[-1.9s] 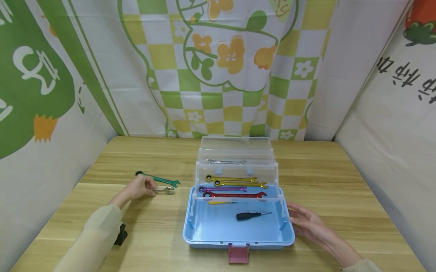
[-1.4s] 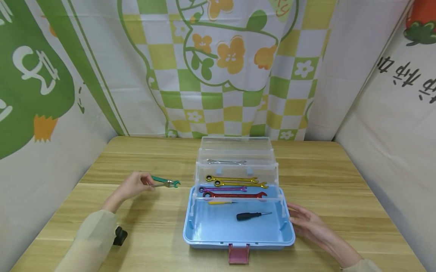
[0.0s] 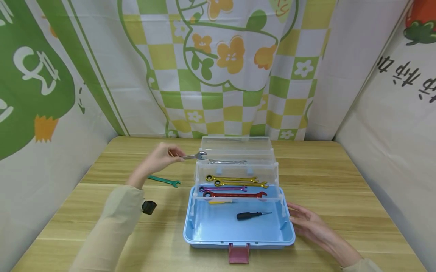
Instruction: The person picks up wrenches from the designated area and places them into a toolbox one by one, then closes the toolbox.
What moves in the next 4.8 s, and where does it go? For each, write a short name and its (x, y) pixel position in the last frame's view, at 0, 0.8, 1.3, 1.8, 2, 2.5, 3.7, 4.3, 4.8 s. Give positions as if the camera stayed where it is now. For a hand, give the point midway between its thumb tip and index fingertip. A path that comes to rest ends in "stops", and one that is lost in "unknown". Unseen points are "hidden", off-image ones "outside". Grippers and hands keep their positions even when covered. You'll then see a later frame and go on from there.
silver open-end wrench: (188, 157) (217, 149) (230, 149) (240, 151) (243, 154) (244, 155) (244, 157) (244, 158) (240, 158)
left hand: (180, 158) (209, 149) (222, 149) (232, 151) (234, 153) (236, 154) (238, 157) (238, 157) (236, 152)

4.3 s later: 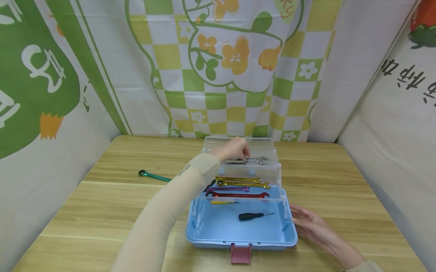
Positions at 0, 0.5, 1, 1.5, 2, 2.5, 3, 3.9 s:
left hand: (241, 157) (240, 152) (228, 147) (213, 151) (195, 159) (180, 167) (171, 173) (167, 179)

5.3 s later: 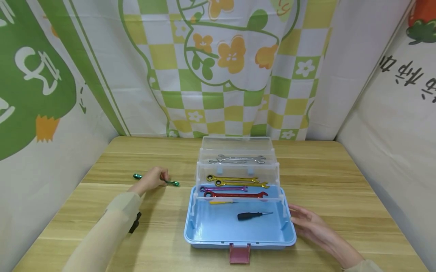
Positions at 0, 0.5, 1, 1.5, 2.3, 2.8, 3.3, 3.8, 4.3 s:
green ratchet wrench: (157, 180) (156, 182) (157, 178) (159, 168) (173, 151) (189, 142) (207, 139) (220, 138) (229, 139)
left hand: (162, 181) (162, 182) (162, 177) (165, 167) (181, 150) (196, 141) (214, 139) (227, 139) (236, 139)

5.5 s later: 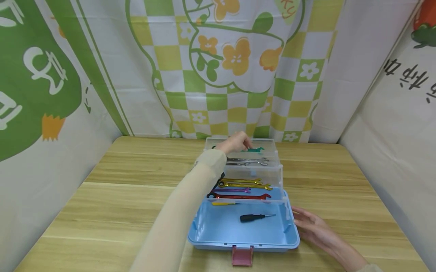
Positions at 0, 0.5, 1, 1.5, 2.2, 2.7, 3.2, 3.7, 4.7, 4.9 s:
left hand: (242, 150) (241, 149) (242, 148) (237, 147) (205, 144) (189, 153) (189, 164) (196, 168) (194, 163) (193, 161)
right hand: (284, 210) (284, 210) (285, 210) (285, 206) (284, 177) (277, 169) (272, 170) (272, 171) (274, 169) (275, 167)

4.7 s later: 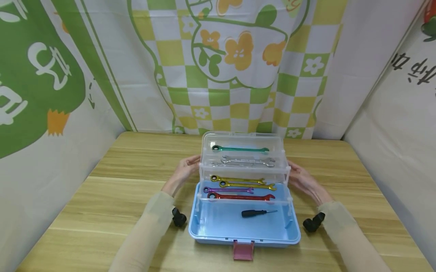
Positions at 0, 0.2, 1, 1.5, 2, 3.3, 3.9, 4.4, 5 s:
blue toolbox with clear lid: (244, 193) (244, 191) (245, 191) (245, 197) (246, 204) (246, 208) stops
left hand: (196, 159) (196, 158) (192, 161) (186, 167) (187, 178) (188, 206) (188, 212) (187, 209) (191, 196)
right hand: (276, 165) (277, 164) (285, 164) (295, 169) (291, 182) (293, 211) (291, 219) (292, 215) (282, 200)

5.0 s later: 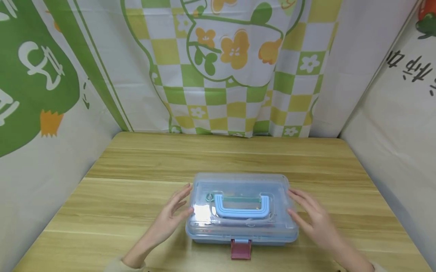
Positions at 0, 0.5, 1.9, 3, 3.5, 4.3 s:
right hand: (279, 199) (248, 227) (229, 242) (232, 235) (232, 238) (236, 238)

